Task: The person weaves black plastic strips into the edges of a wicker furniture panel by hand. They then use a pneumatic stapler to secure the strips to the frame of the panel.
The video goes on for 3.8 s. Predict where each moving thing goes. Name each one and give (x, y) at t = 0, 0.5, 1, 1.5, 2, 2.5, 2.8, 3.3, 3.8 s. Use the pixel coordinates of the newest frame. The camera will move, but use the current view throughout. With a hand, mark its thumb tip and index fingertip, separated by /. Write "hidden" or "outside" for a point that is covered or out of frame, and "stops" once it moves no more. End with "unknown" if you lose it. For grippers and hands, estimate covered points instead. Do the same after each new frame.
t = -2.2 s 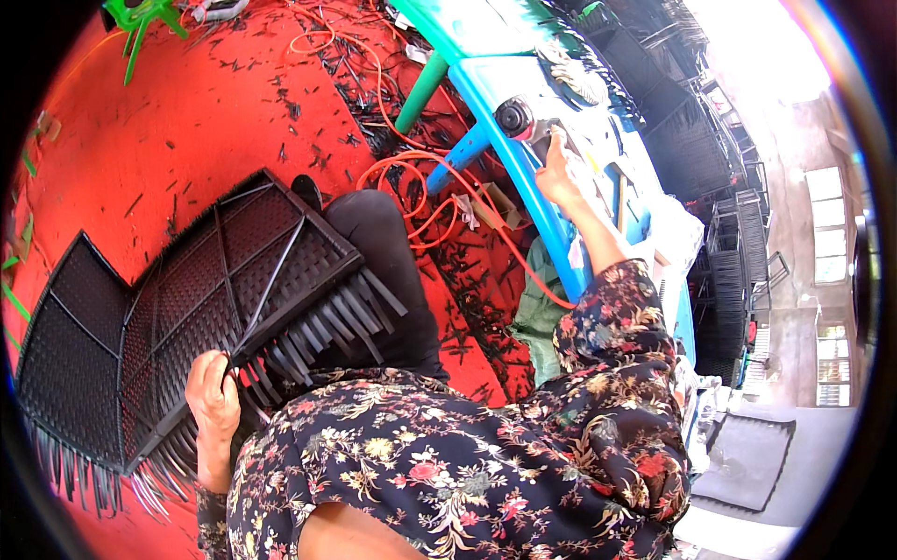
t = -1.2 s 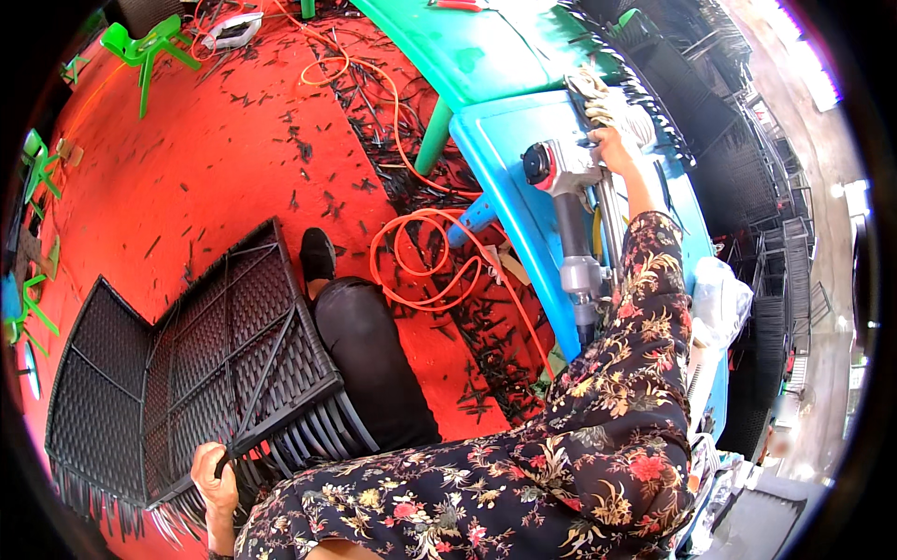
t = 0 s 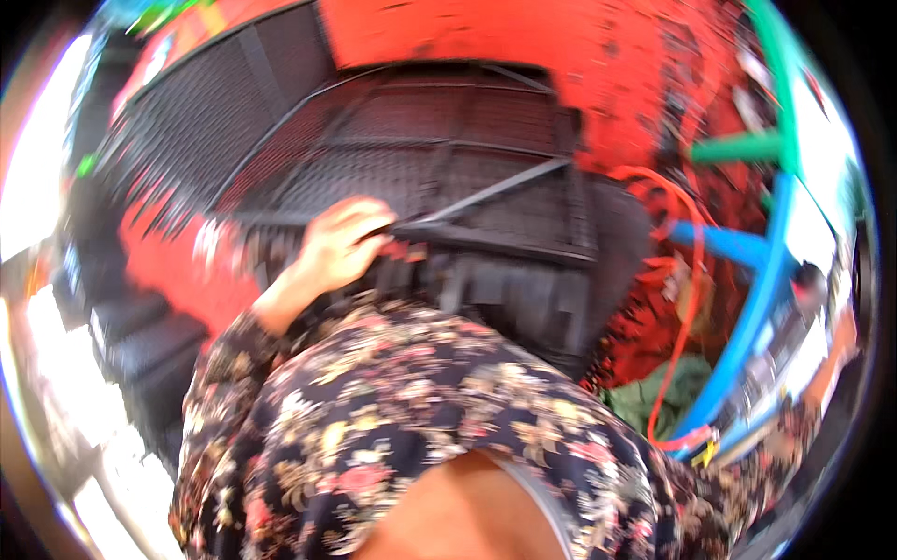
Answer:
black woven wicker furniture panel: (392, 161) (357, 168) (339, 136) (371, 188) (392, 134) (410, 137) (344, 150) (338, 155) (350, 145)
grey and red pneumatic stapler: (785, 329) (785, 329) hidden hidden hidden (797, 306) (823, 305) (851, 275) (563, 26)
left hand: (392, 241)/(397, 221) (282, 186)/(282, 172) (313, 205)/(305, 176) (301, 194)/(301, 174) (292, 187)/(294, 171) (279, 208)/(278, 193) (309, 218)/(303, 203) (321, 215)/(315, 203) (340, 206)/(338, 198)
right hand: (839, 277)/(843, 273) (504, 121)/(497, 103) (339, 179)/(338, 177) (330, 178)/(327, 172) (464, 162)/(456, 130) (791, 289)/(816, 309) (794, 316)/(811, 328) (837, 292)/(844, 287) (600, 111)/(619, 73)

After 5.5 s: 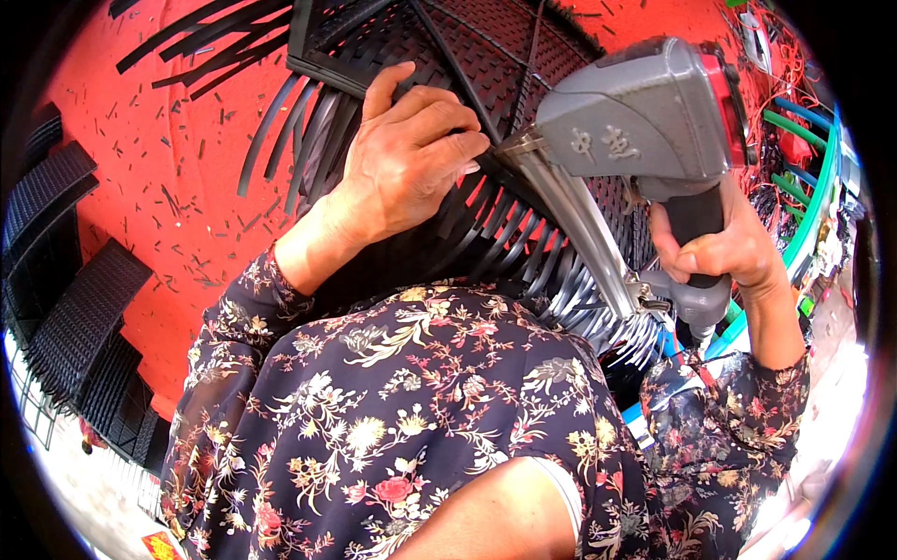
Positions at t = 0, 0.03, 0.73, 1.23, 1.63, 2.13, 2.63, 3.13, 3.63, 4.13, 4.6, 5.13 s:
black woven wicker furniture panel: (498, 70) (497, 70) (501, 80) (506, 86) (509, 85) (538, 89) (549, 69) (572, 96) (546, 65) (527, 46) (520, 41) (531, 43)
grey and red pneumatic stapler: (648, 154) (647, 154) (644, 161) (647, 162) (639, 162) (754, 343) (691, 409) (673, 403) (677, 395) stops
left hand: (464, 159)/(480, 143) (463, 158)/(481, 144) (478, 174)/(490, 150) (477, 184)/(504, 136) (463, 172)/(496, 90) (439, 116)/(464, 80) (424, 57)/(457, 37) (465, 105)/(501, 88) (440, 52)/(458, 36) (390, 26)/(401, 8) (395, 10)/outside (470, 58)/(480, 36)
right hand: (683, 263)/(643, 202) (684, 263)/(644, 202) (686, 269)/(643, 206) (691, 262)/(643, 197) (679, 252)/(651, 223) (711, 358)/(716, 312) (661, 401)/(682, 407) (647, 392)/(664, 397) (633, 437)/(640, 437) (627, 443)/(629, 440) (622, 440)/(622, 439) (700, 385)/(708, 375)

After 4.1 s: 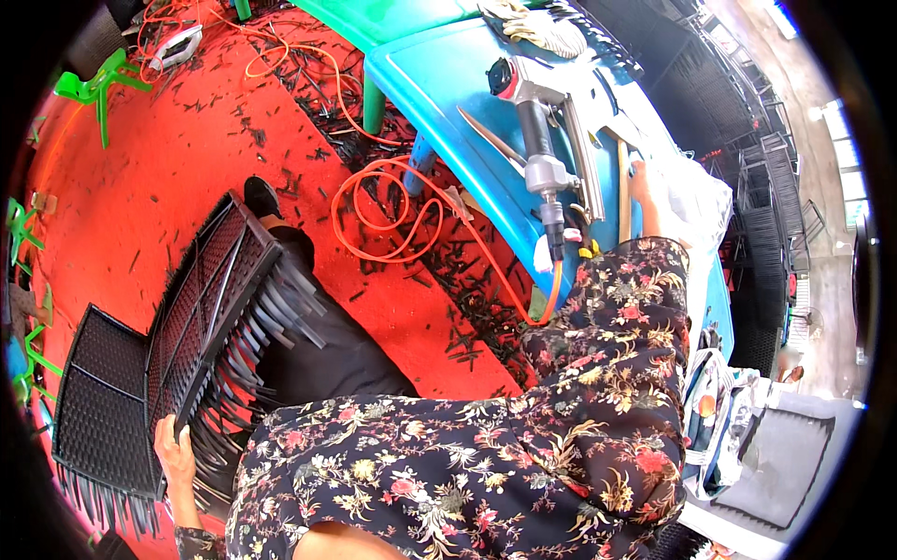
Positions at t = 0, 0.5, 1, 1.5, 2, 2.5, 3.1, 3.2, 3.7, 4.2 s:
black woven wicker furniture panel: (189, 329) (182, 343) (170, 365) (167, 379) (166, 386) (168, 381) (172, 375) (171, 374) (174, 372) (191, 356)
left hand: (181, 430)/(171, 419) (169, 432)/(162, 421) (185, 406)/(174, 394) (211, 384)/(202, 371) (215, 374)/(209, 376) (215, 379)/(208, 377) (215, 380)/(206, 376) (215, 381)/(206, 377) (211, 382)/(204, 379) (207, 396)/(199, 391)
right hand: (633, 172)/(632, 167) (634, 175)/(634, 172) (494, 113)/(484, 97) (220, 357)/(195, 340) (224, 359)/(198, 347) (226, 358)/(200, 335) (244, 340)/(218, 319) (244, 342)/(218, 321) (235, 341)/(213, 321) (253, 295)/(236, 261)

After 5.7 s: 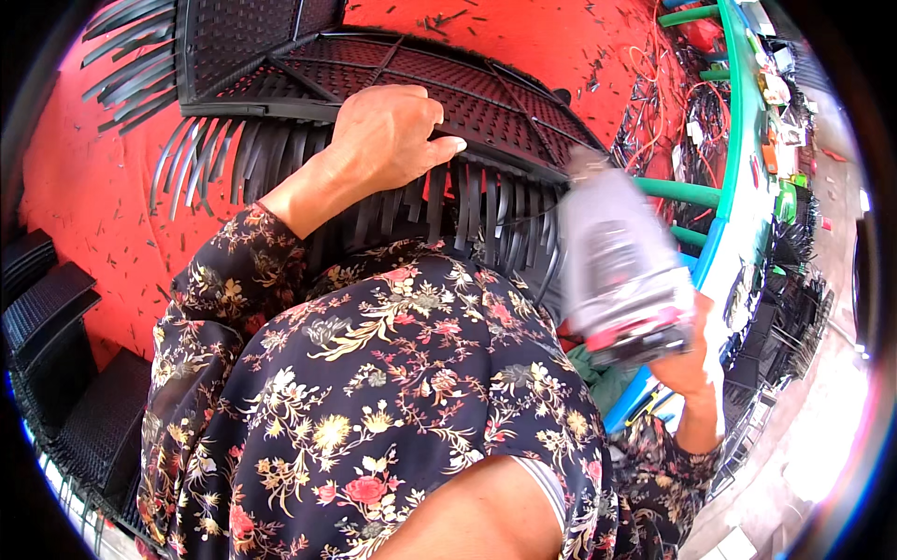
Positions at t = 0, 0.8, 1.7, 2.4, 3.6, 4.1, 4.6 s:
black woven wicker furniture panel: (385, 73) (401, 82) (407, 75) (419, 80) stops
grey and red pneumatic stapler: (624, 266) (549, 269) (586, 254) (581, 279) (573, 270) (572, 270) (579, 255)
black plastic edge strip: (479, 143) (498, 157) (500, 153) (512, 161) (522, 168) (520, 169) (519, 159)
left hand: (446, 142)/(420, 127) (485, 159)/(454, 142) (465, 147)/(444, 129) (487, 157)/(457, 148) (506, 169)/(471, 156) (505, 170)/(469, 155) (500, 163)/(465, 149)
right hand: (625, 331)/(655, 265) (592, 319)/(585, 236) (603, 311)/(614, 234) (593, 337)/(608, 258) (601, 329)/(606, 243) (603, 325)/(604, 252) (611, 314)/(619, 245)

